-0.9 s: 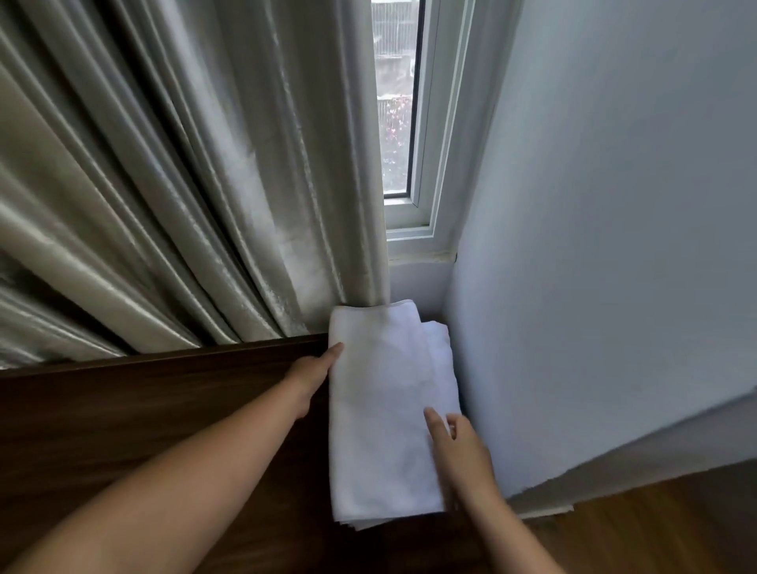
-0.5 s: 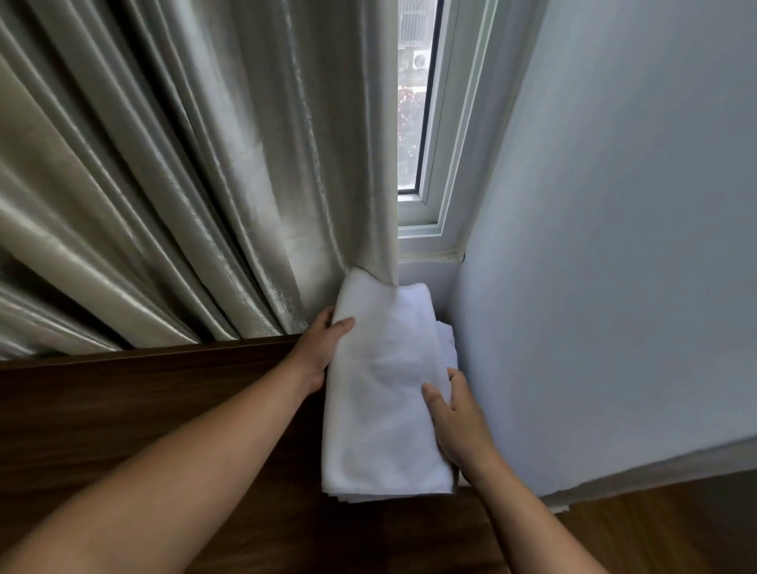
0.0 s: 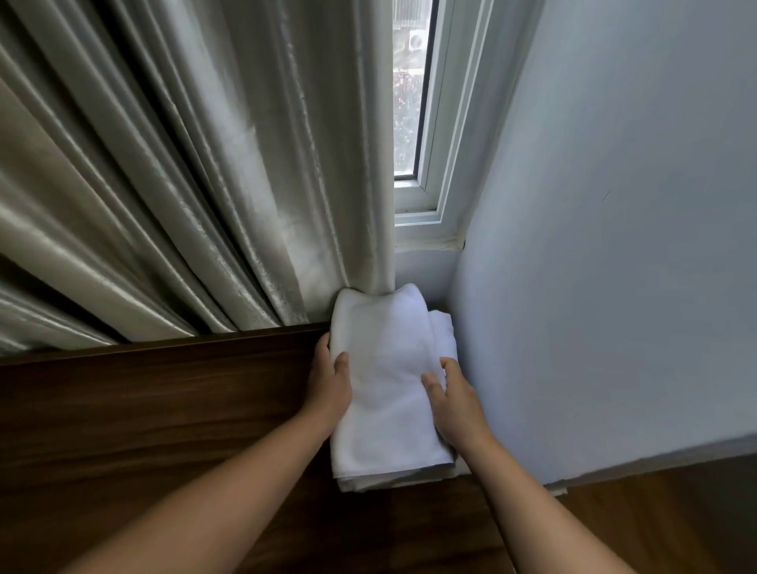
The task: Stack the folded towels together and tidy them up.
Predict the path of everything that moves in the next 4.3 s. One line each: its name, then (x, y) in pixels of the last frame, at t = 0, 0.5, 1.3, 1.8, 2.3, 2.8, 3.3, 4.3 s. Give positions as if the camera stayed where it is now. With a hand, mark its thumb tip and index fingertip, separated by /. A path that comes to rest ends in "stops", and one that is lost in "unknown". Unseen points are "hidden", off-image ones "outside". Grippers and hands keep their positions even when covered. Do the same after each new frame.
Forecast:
left hand: (344, 352)/(330, 333) (351, 411)/(338, 415) (357, 420)/(330, 410) (375, 383)/(345, 346) (358, 405)/(338, 391) (396, 495)/(358, 402) (362, 477)/(359, 413) (362, 412)/(323, 380)
right hand: (426, 372)/(440, 358) (433, 406)/(450, 414) (434, 396)/(447, 392) (384, 396)/(404, 354) (406, 392)/(435, 355) (411, 389)/(437, 356) (424, 400)/(441, 398) (413, 384)/(431, 342)

